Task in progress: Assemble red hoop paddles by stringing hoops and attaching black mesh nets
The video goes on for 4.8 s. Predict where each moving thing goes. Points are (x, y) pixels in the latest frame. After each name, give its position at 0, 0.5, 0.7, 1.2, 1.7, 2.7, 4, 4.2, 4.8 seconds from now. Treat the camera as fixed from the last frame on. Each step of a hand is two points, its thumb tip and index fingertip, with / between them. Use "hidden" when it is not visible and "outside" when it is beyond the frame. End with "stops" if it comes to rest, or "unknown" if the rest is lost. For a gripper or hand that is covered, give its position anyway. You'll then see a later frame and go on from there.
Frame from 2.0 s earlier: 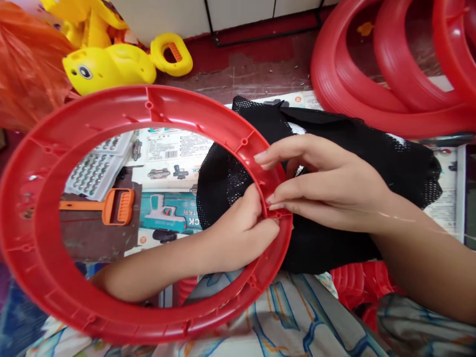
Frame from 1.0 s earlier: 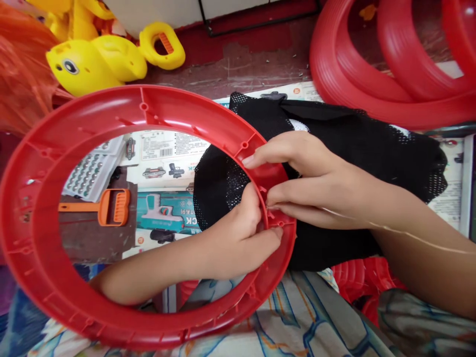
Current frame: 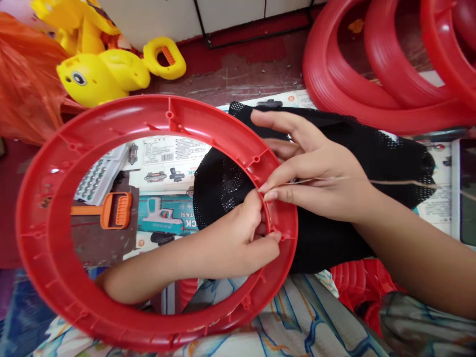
red plastic hoop: (156, 223) (147, 227) (128, 223) (152, 227) (146, 231) (161, 229) (153, 230) (163, 234) (155, 229)
thin beige string: (342, 179) (316, 167) (351, 138) (358, 141) (355, 160) (318, 198) (378, 178) (369, 170) (376, 150)
left hand: (283, 234)/(281, 209) (293, 202)/(285, 177) (282, 210)/(282, 186) (297, 247)/(295, 221) (300, 219)/(298, 203) (280, 212)/(284, 186) (290, 205)/(280, 176) (282, 203)/(277, 182) (296, 230)/(293, 210)
right hand: (264, 191)/(262, 194) (267, 186)/(269, 185) (272, 188)/(272, 185) (276, 199)/(275, 196) (276, 197)/(277, 198) (269, 202)/(273, 207) (276, 198)/(274, 201) (276, 194)/(271, 194) (282, 188)/(280, 193)

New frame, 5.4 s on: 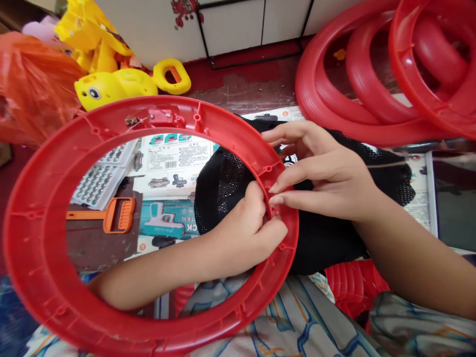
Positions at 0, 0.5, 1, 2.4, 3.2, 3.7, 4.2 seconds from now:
red plastic hoop: (151, 228) (163, 235) (162, 240) (162, 228) (159, 216) (153, 219) hidden
thin beige string: (357, 171) (345, 144) (344, 166) (306, 194) (304, 190) (283, 196) (260, 201)
left hand: (280, 214)/(279, 193) (290, 242)/(286, 220) (283, 210)/(283, 201) (284, 220)/(282, 212) (287, 218)/(282, 200) (280, 226)/(278, 212) unknown
right hand: (274, 201)/(273, 197) (275, 197)/(275, 200) (275, 199)/(273, 205) (273, 205)/(268, 209) (266, 196)/(267, 201) unknown

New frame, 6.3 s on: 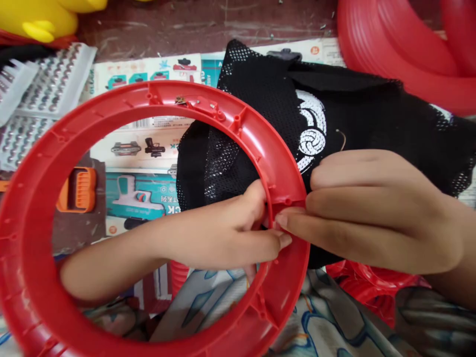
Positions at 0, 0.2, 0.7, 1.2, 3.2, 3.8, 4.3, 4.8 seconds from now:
red plastic hoop: (152, 228) (152, 226) (149, 226) (145, 224) (194, 216) (179, 220) (182, 219) (188, 218)
thin beige string: (278, 220) (277, 221) (279, 220) (278, 222) hidden (281, 226) (281, 230) (277, 233)
left hand: (291, 238)/(297, 218) (292, 243)/(296, 227) (298, 242)/(298, 216) (301, 244)/(304, 211) (286, 261)/(306, 223) (281, 259)/(316, 226) (290, 252)/(306, 222) (284, 260)/(288, 225)
right hand: (300, 213)/(299, 229) (284, 202)/(299, 223) (286, 210)/(283, 219) (287, 213)/(291, 226) unknown

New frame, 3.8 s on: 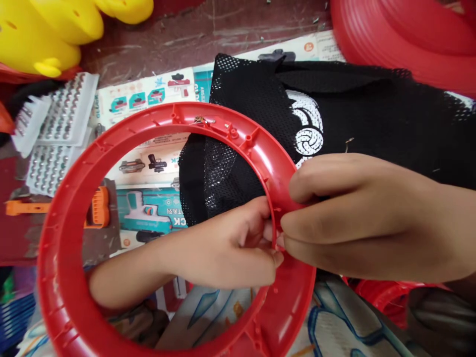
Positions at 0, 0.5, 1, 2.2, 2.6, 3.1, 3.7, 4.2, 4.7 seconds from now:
red plastic hoop: (176, 240) (179, 239) (185, 238) (167, 251) (182, 262) (182, 255) (142, 232) (155, 248) (162, 265)
thin beige string: (278, 241) (278, 246) (275, 247) (279, 229) (278, 218) (277, 216) (289, 233) (290, 223) (289, 209)
left hand: (282, 274)/(316, 240) (291, 265)/(307, 234) (286, 274)/(288, 237) unknown
right hand: (291, 235)/(301, 248) (285, 244)/(338, 258) (278, 233)/(313, 245) (286, 194)/(282, 211) (288, 199)/(289, 218) (286, 195)/(284, 216) (307, 193)/(307, 209) (297, 200)/(298, 214) (304, 186)/(304, 185)

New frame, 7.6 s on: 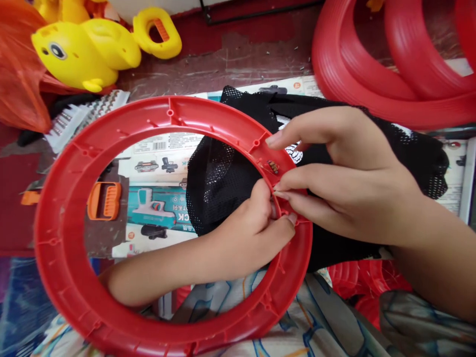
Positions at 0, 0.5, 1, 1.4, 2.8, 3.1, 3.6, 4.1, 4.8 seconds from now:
red plastic hoop: (173, 227) (167, 226) (155, 223) (165, 234) (160, 228) (152, 223) (147, 218) (153, 228) (157, 231)
thin beige string: (277, 195) (278, 197) (277, 197) (278, 198) (280, 200) (275, 197) (276, 193) (278, 193) (277, 208)
left hand: (292, 213)/(289, 193) (293, 214)/(286, 193) (293, 235)/(287, 188) (301, 235)/(298, 195) (292, 226)/(294, 181) (285, 215)/(283, 171) (288, 222)/(281, 172) (290, 218)/(284, 174) (290, 234)/(290, 176)
right hand: (286, 178)/(278, 188) (285, 184)/(290, 189) (294, 204)/(274, 206) (282, 190)/(284, 199) (288, 196)/(289, 204) (285, 196)/(282, 204) (280, 189)/(275, 195) (286, 191)/(282, 186) (277, 206)/(279, 206)

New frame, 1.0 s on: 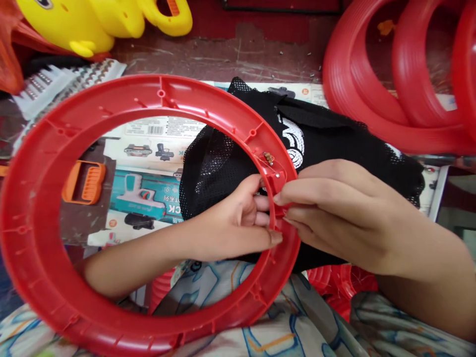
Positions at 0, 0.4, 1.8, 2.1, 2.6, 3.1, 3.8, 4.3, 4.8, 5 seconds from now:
red plastic hoop: (150, 215) (160, 227) (151, 220) (144, 214) (139, 208) (146, 219) (150, 223) (108, 230) (50, 321) outside
thin beige string: (278, 201) (278, 202) (279, 203) (274, 200) (275, 196) (278, 197) (275, 212) hidden hidden hidden
black mesh net: (306, 164) (306, 164) (306, 164) (306, 164) (306, 164) (306, 164) (306, 164) (306, 164) (306, 164) (316, 217)
left hand: (287, 239)/(287, 193) (295, 239)/(296, 201) (287, 230)/(293, 187) (283, 219)/(284, 176) (285, 227)/(283, 177) (287, 222)/(285, 179) (285, 238)/(290, 182) (273, 191)/(264, 144) (213, 214)/(203, 158) (154, 233)/(140, 182)
right hand: (294, 210)/(275, 210) (283, 195)/(284, 204) (287, 201)/(287, 209) (284, 201)/(280, 208) (280, 193)/(274, 199) (286, 196)/(283, 191) (276, 210)/(277, 209) (347, 237)/(329, 223) outside (278, 218)/(275, 217)

